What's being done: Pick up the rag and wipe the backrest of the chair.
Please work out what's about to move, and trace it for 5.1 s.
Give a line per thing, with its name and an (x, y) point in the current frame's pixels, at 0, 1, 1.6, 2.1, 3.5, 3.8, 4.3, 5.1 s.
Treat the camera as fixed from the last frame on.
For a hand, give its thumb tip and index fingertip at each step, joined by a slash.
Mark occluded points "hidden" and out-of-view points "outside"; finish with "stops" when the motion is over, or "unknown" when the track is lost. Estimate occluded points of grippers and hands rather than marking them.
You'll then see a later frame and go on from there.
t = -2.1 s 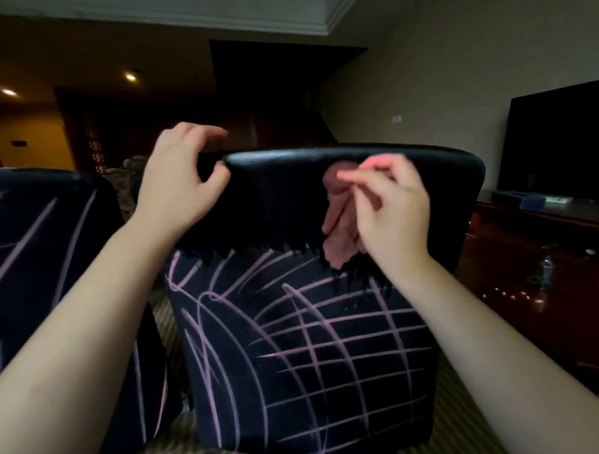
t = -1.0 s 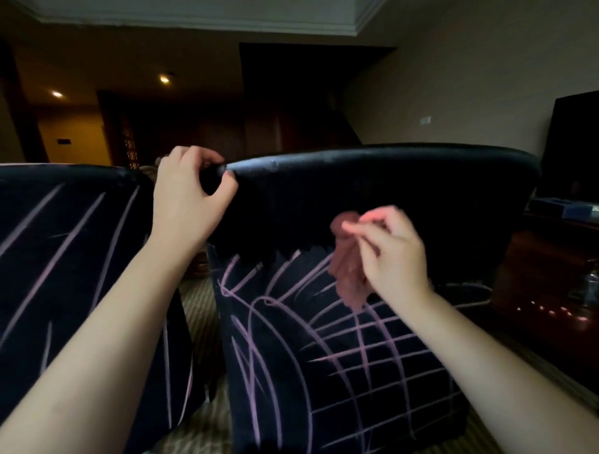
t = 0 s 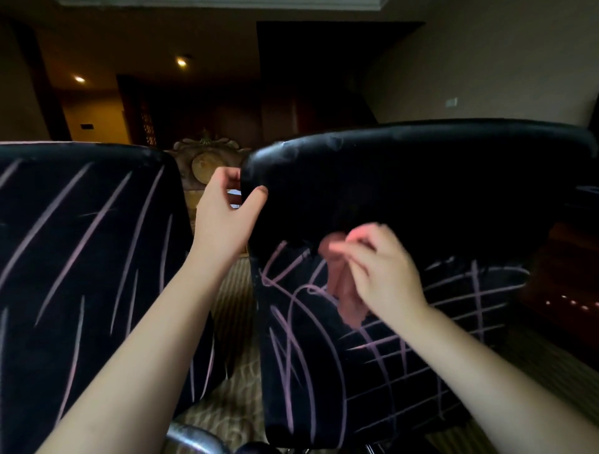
reddish-brown rag: (343, 279) (335, 294) (324, 261) (349, 266) (358, 279) (343, 320) (340, 294) (334, 324)
black swivel chair with crisscross chalk marks: (388, 276) (405, 281) (407, 285) (407, 285) (383, 235) (373, 238) (361, 235) (365, 236)
left hand: (262, 181)/(252, 172) (278, 211)/(296, 201) (278, 326)/(288, 325) (284, 302)/(291, 297) (304, 283)/(299, 262) (293, 280)/(283, 266) (308, 291)/(303, 281) (284, 289)/(276, 273)
right hand: (353, 256)/(337, 245) (341, 263)/(324, 249) (334, 221)/(321, 203) (361, 233)/(346, 219) (373, 251)/(363, 241) (355, 297)/(345, 286) (356, 272)/(347, 260) (347, 303)/(337, 293)

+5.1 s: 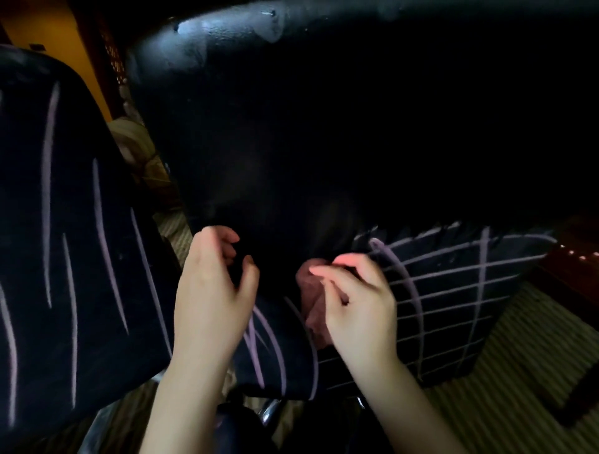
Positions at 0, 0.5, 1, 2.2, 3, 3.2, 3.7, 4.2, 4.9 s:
reddish-brown rag: (314, 301) (334, 292) (360, 279) (379, 292) (450, 239) (401, 308) (420, 316) (467, 318) (561, 262)
black swivel chair with crisscross chalk marks: (356, 201) (347, 201) (346, 205) (369, 204) (373, 201) (367, 201) (365, 204) (368, 212) (384, 218)
left hand: (249, 260)/(237, 240) (296, 262)/(300, 241) (291, 256)/(290, 239) (331, 249)/(337, 235) (372, 239)/(372, 241) (368, 238)/(370, 242) (361, 237)/(357, 241) (432, 256)/(423, 254) (424, 256)/(420, 254)
right hand: (331, 274)/(317, 263) (351, 261)/(335, 249) (379, 251)/(363, 239) (402, 267)/(387, 253) (485, 206)/(474, 189) (420, 288)/(406, 274) (437, 297)/(422, 282) (494, 306)/(471, 292) outside/(580, 222)

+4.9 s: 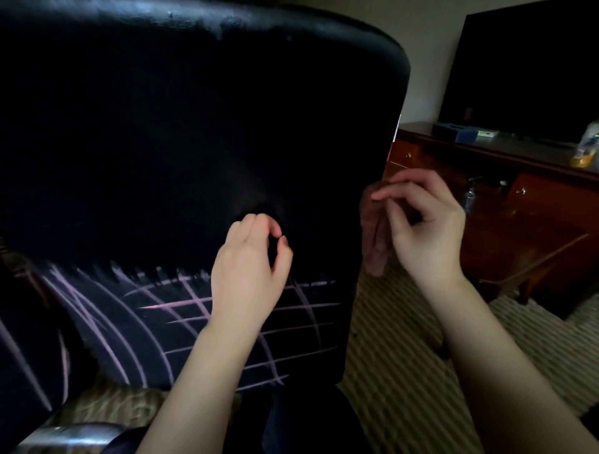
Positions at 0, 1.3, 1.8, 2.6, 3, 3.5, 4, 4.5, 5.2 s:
reddish-brown rag: (375, 227) (324, 331) (317, 311) (300, 325) (303, 295) (295, 296) (287, 313) (281, 314) (296, 285)
black swivel chair with crisscross chalk marks: (206, 206) (212, 227) (213, 234) (211, 228) (210, 223) (212, 220) (216, 216) (217, 209) (229, 205)
left hand: (280, 239)/(276, 237) (256, 322)/(253, 314) (256, 319)/(251, 306) (236, 323)/(235, 311) (226, 325)/(220, 310) (217, 329)/(211, 316) (211, 333)/(208, 323) (86, 304)/(51, 293) (79, 282)/(30, 270)
right hand: (395, 199)/(381, 195) (340, 314)/(332, 305) (336, 291)/(329, 281) (316, 310)/(306, 300) (318, 277)/(308, 267) (312, 274)/(301, 263) (302, 293)/(289, 284) (294, 293)/(281, 286) (310, 261)/(296, 253)

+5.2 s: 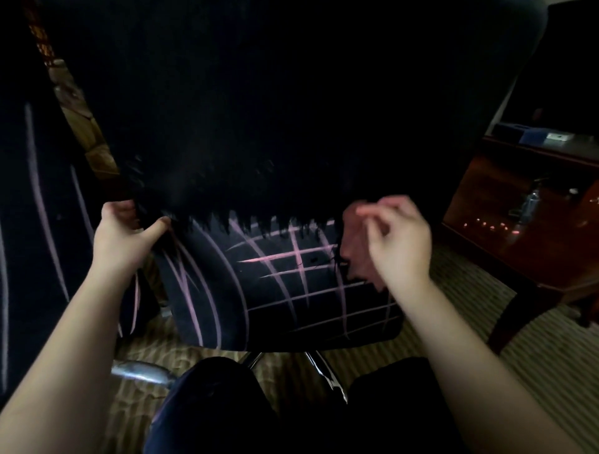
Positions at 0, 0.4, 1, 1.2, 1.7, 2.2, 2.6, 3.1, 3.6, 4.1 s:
reddish-brown rag: (357, 242) (350, 281) (353, 240) (347, 239) (338, 260) (318, 322) (357, 262) (321, 253) (313, 263) (304, 274)
black swivel chair with crisscross chalk marks: (295, 168) (299, 172) (306, 175) (308, 174) (313, 177) (322, 183) (322, 183) (306, 183) (313, 179) (315, 184)
left hand: (168, 216)/(132, 202) (180, 219)/(141, 206) (192, 222)/(147, 210) (193, 224)/(147, 212) (176, 226)/(138, 221) (315, 270)/(317, 262) (241, 240)/(237, 242) (177, 233)/(167, 237) (185, 251)/(176, 245) (193, 255)/(189, 253)
right hand: (373, 221)/(361, 211) (359, 261)/(347, 256) (370, 221)/(357, 211) (364, 213)/(352, 206) (349, 241)/(340, 224) (331, 321)/(336, 288) (357, 238)/(374, 234) (328, 249)/(332, 236) (316, 262)/(315, 248) (306, 265)/(301, 258)

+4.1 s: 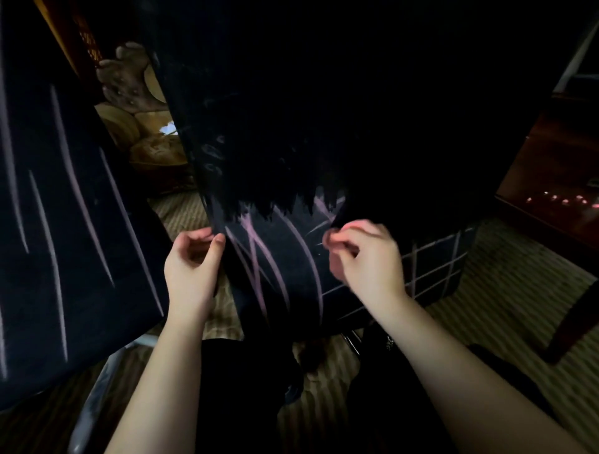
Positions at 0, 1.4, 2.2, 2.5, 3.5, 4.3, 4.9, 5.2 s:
reddish-brown rag: (336, 255) (277, 234) (266, 161) (252, 157) (255, 235) (282, 262) (282, 284) (321, 215)
black swivel chair with crisscross chalk marks: (346, 150) (353, 151) (370, 137) (371, 142) (362, 149) (362, 166) (355, 161) (339, 160)
left hand: (218, 235)/(214, 233) (222, 223)/(231, 244) (239, 243)/(251, 247) (235, 242)/(250, 245) (239, 256)/(247, 246) (255, 249)/(250, 231) (250, 247)/(239, 228) (236, 245)/(216, 236)
right hand: (338, 245)/(332, 237) (294, 237)/(281, 219) (287, 176)/(270, 152) (271, 156)/(251, 129) (271, 230)/(258, 219) (308, 269)/(289, 259) (300, 276)/(286, 272) (334, 224)/(326, 206)

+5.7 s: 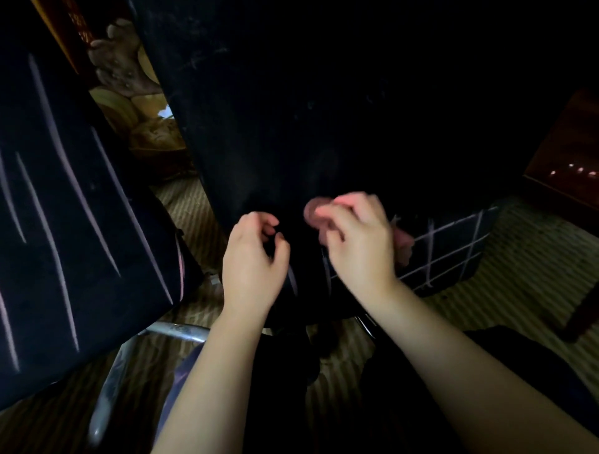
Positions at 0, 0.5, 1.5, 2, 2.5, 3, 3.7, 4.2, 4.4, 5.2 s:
reddish-brown rag: (320, 217) (329, 235) (336, 232) (345, 254) (370, 267) (387, 263) (460, 192) (500, 206) (487, 214) (483, 245)
black swivel chair with crisscross chalk marks: (346, 131) (349, 129) (341, 135) (345, 134) (335, 139) (330, 139) (326, 142) (330, 145) (327, 144) (336, 144)
left hand: (278, 236)/(276, 224) (279, 236)/(279, 224) (294, 235)/(288, 223) (321, 239)/(322, 226) (347, 237)/(348, 225) (339, 234)/(341, 222) (375, 244)/(373, 235) (379, 246)/(375, 226) (377, 243)/(374, 226) (369, 241)/(368, 226)
right hand: (340, 228)/(327, 213) (347, 246)/(334, 234) (355, 246)/(342, 230) (362, 259)/(348, 250) (388, 271)/(374, 262) (406, 267)/(393, 260) (478, 189)/(469, 172) (523, 210)/(508, 194) (505, 226)/(491, 210) (500, 248)/(488, 234)

